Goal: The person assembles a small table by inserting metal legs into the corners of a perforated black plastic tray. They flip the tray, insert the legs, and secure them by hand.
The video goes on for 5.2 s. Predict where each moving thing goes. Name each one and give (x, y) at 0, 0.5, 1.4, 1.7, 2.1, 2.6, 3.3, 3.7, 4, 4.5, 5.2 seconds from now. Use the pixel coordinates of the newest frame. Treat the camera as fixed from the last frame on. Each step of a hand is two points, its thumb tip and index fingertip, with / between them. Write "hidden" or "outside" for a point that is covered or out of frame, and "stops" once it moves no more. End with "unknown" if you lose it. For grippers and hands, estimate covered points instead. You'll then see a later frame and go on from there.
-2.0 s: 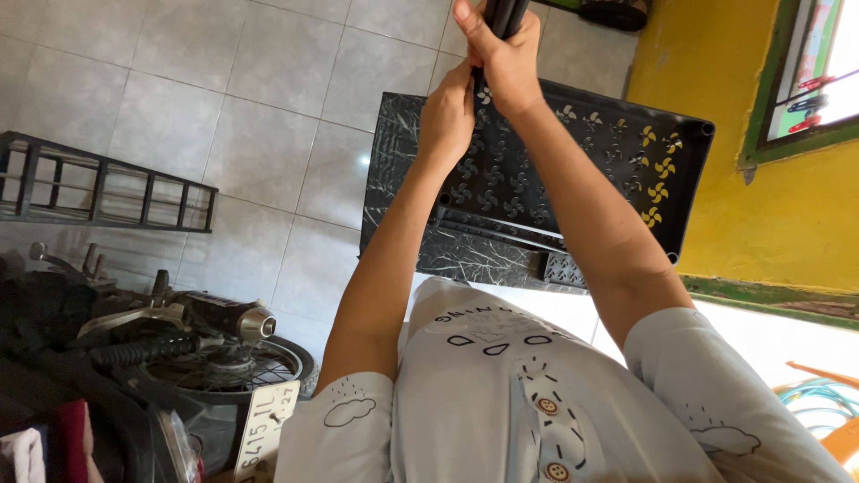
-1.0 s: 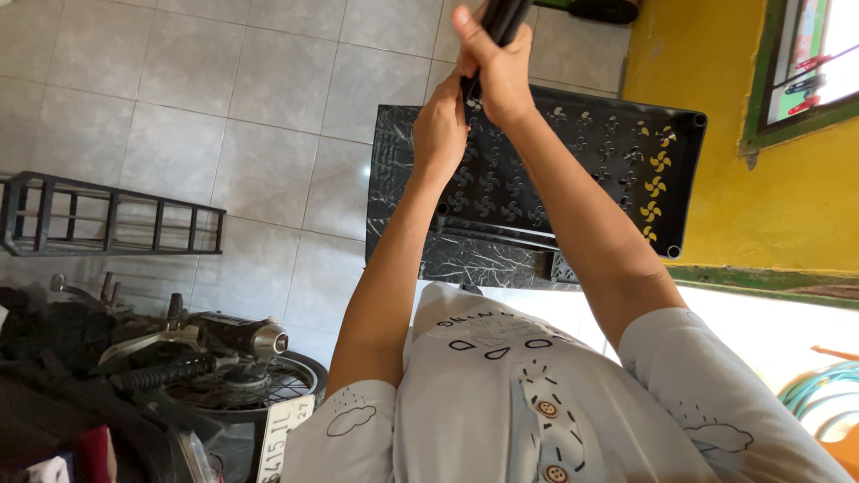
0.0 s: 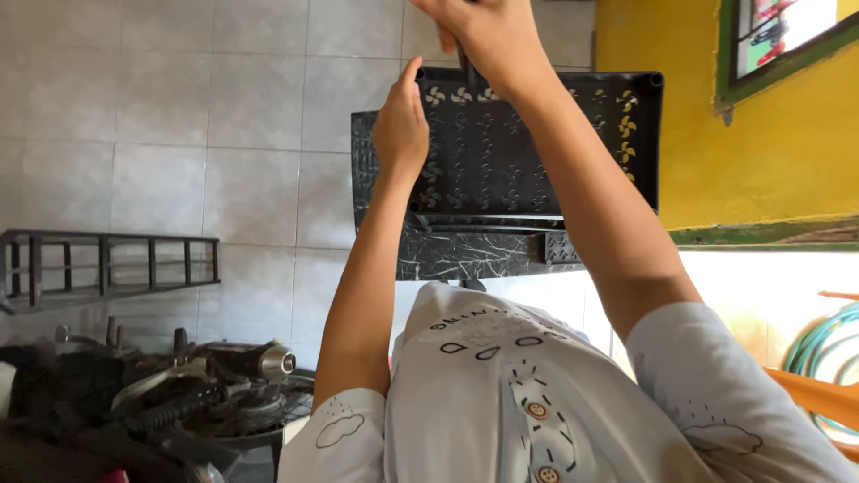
bundle of black rods: (470, 34) (572, 73) outside outside (760, 226) (702, 221) (693, 307) stops
perforated black plastic tray: (534, 148) (551, 162) (551, 162) (551, 162) (551, 162) (551, 162) (551, 162) (551, 162) (551, 162) (535, 180) (532, 169)
left hand: (416, 88)/(416, 60) (472, 63)/(465, 32) (776, 172)/(756, 133) (660, 200)/(651, 185) (591, 224)/(588, 214) (577, 221)/(571, 217) (587, 226)/(576, 218) (594, 259)/(591, 263) (596, 266)/(579, 250) (619, 256)/(615, 246) (617, 246)/(612, 247)
right hand: (419, 2)/(436, 25) (486, 91)/(502, 91) (746, 179)/(754, 156) (659, 213)/(657, 211) (592, 236)/(596, 237) (580, 235)/(586, 224) (593, 242)/(596, 222) (628, 217)/(622, 208) (670, 253)/(677, 230) (647, 270)/(663, 250) (647, 265)/(647, 250)

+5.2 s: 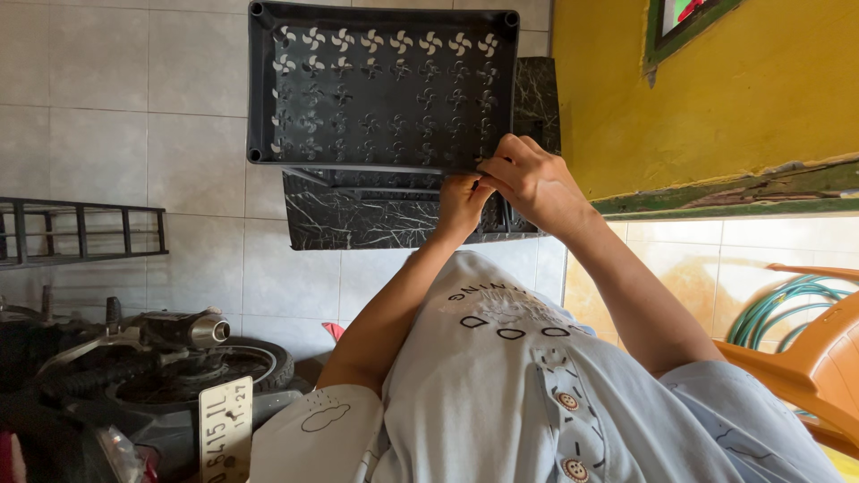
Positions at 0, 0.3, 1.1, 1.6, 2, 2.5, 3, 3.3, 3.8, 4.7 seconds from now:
perforated black plastic tray: (383, 89) (379, 100) (378, 100) (379, 97) (383, 98) (386, 101) (383, 102) (389, 103) (369, 109) (344, 125)
left hand: (496, 179)/(493, 181) (496, 180)/(493, 181) (505, 182)/(497, 160) (515, 163)/(514, 156) (520, 163)/(516, 155) (519, 159)/(521, 161) (521, 168)/(518, 171) (519, 166)/(516, 173) (525, 171)/(520, 170) (379, 215)/(376, 215)
right hand: (485, 182)/(483, 165) (487, 184)/(489, 173) (503, 181)/(492, 137) (493, 178)/(496, 165) (496, 179)/(502, 167) (509, 179)/(506, 146) (495, 150)/(510, 154) (504, 148)/(513, 154) (494, 138)/(496, 141) (379, 178)/(374, 149)

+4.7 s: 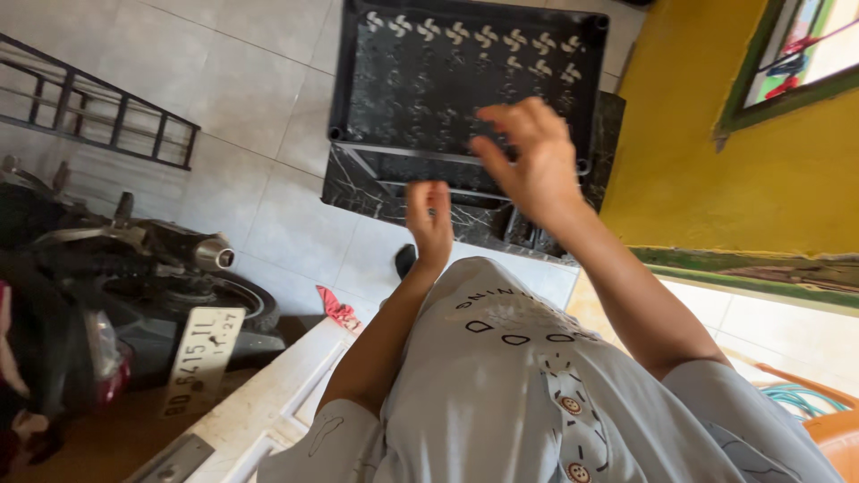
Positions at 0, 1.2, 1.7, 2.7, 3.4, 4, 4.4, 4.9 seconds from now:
perforated black plastic tray: (466, 83) (452, 77) (430, 61) (464, 94) (464, 103) (460, 102) (468, 113) (456, 116)
left hand: (445, 186)/(440, 185) (369, 126)/(370, 109) (338, 146)/(337, 93) (376, 24)/(390, 45) (403, 36)/(392, 24) (354, 66)/(342, 15) (389, 187)/(390, 185) (508, 135)/(510, 115)
right hand: (478, 145)/(485, 115) (356, 148)/(331, 129) (337, 83)/(313, 33) (362, 26)/(352, 15) (368, 27)/(355, 25) (465, 16)/outside (551, 52)/(569, 37) (551, 67)/(572, 65)

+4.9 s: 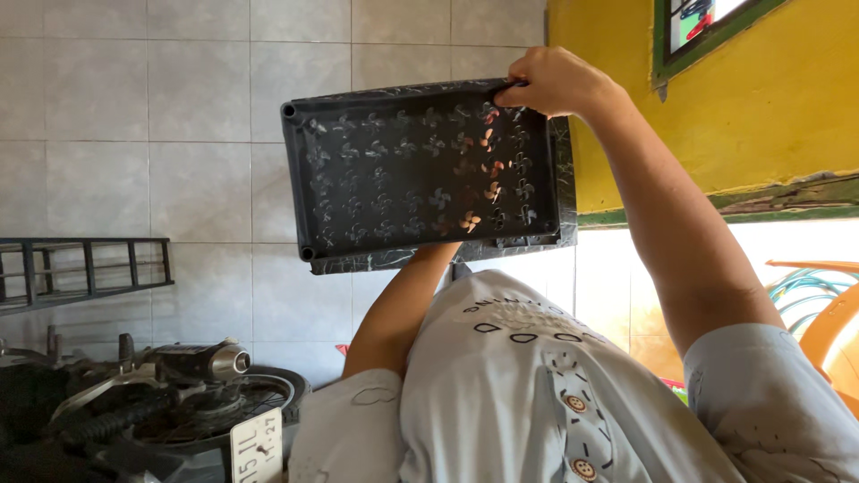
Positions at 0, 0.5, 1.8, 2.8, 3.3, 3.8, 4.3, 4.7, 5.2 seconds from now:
perforated black plastic tray: (423, 169) (411, 166) (419, 148) (412, 163) (416, 186) (417, 176) (387, 136) (492, 122) (628, 132)
left hand: (478, 170)/(473, 152) (484, 148)/(476, 133) (472, 160)/(460, 148) (337, 225)/(335, 215) (324, 212)/(326, 204) (395, 261)/(379, 246) (378, 200)/(367, 194) (430, 159)/(412, 134) (583, 133)/(559, 95)
right hand: (499, 103)/(516, 92) (498, 98)/(516, 86) (502, 80)/(499, 70) (496, 83)/(509, 82) (398, 240)/(406, 202) (423, 231)/(415, 223) (413, 228)/(413, 200) (619, 90)/(627, 68) (701, 131)/(688, 141)

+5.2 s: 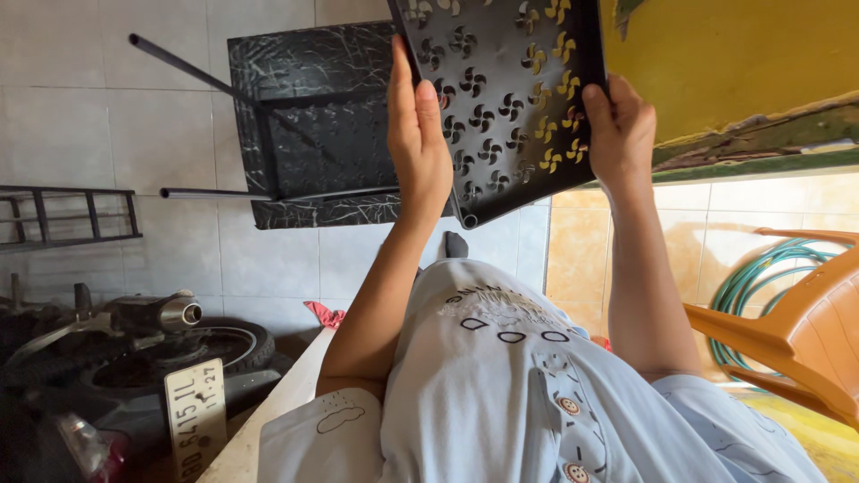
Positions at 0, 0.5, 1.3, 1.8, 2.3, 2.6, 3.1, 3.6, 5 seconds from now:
perforated black plastic tray: (503, 87) (549, 78) (493, 148) (487, 146) (488, 150) (474, 147) stops
black metal leg: (436, 184) (436, 184) (436, 184) (436, 184) (436, 184) (436, 184) (424, 182) (431, 182) (417, 131)
left hand: (429, 89)/(400, 43) (517, 125)/(484, 92) (472, 167)/(455, 156) (474, 167)/(452, 156) (483, 183)/(465, 168) (436, 231)/(437, 224) (427, 199)/(413, 177) (428, 192)/(415, 167) (435, 189)/(420, 169)
right hand: (590, 85)/(582, 96) (597, 130)/(596, 128) (526, 179)/(529, 166) (521, 183)/(525, 160) (512, 180)/(523, 158) (476, 177)/(469, 151) (402, 189)/(407, 184) (403, 170)/(422, 192) (410, 121)/(407, 107)

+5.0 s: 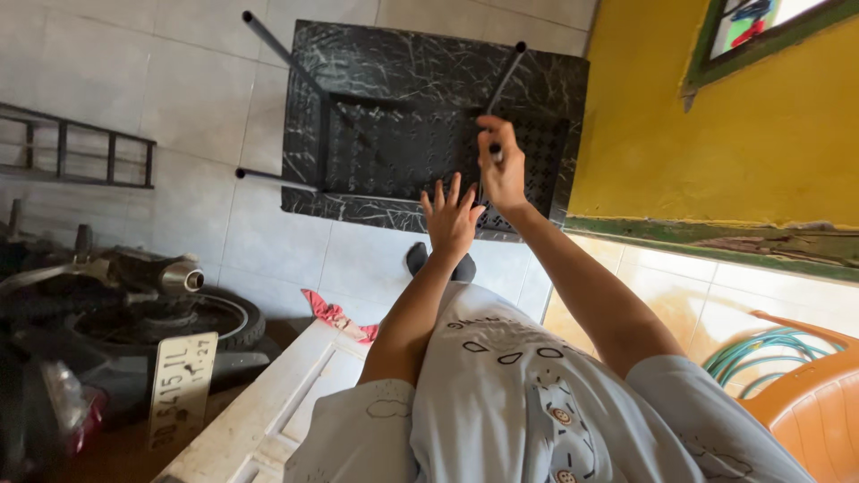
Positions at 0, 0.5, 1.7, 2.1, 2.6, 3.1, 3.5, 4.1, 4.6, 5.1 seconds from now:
black metal leg: (494, 152) (494, 108) (467, 94) (387, 103) (295, 170) (326, 183) (300, 182) (299, 182) (299, 192) (294, 172)
black metal leg: (505, 81) (505, 85) (476, 95) (405, 102) (314, 169) (340, 184) (316, 180) (312, 172) (315, 181) (315, 164)
black metal leg: (279, 180) (279, 180) (279, 180) (279, 180) (288, 181) (310, 192) (309, 199) (313, 193) (306, 197) (312, 181)
left hand: (483, 210)/(472, 187) (481, 156)/(467, 114) (484, 147)/(472, 113) (406, 176)/(394, 155) (330, 195)/(313, 173) (327, 198)/(329, 169) (345, 199)/(346, 187) (345, 201)/(347, 184) (337, 196)/(330, 172) (347, 196)/(345, 182)
right hand: (483, 139)/(484, 124) (477, 100)/(482, 94) (445, 97)/(440, 99) (362, 113)/(356, 107) (307, 177)/(282, 163) (325, 197)/(327, 191) (292, 198)/(293, 190) (290, 201)/(287, 195) (310, 204)/(299, 197) (295, 195)/(283, 189)

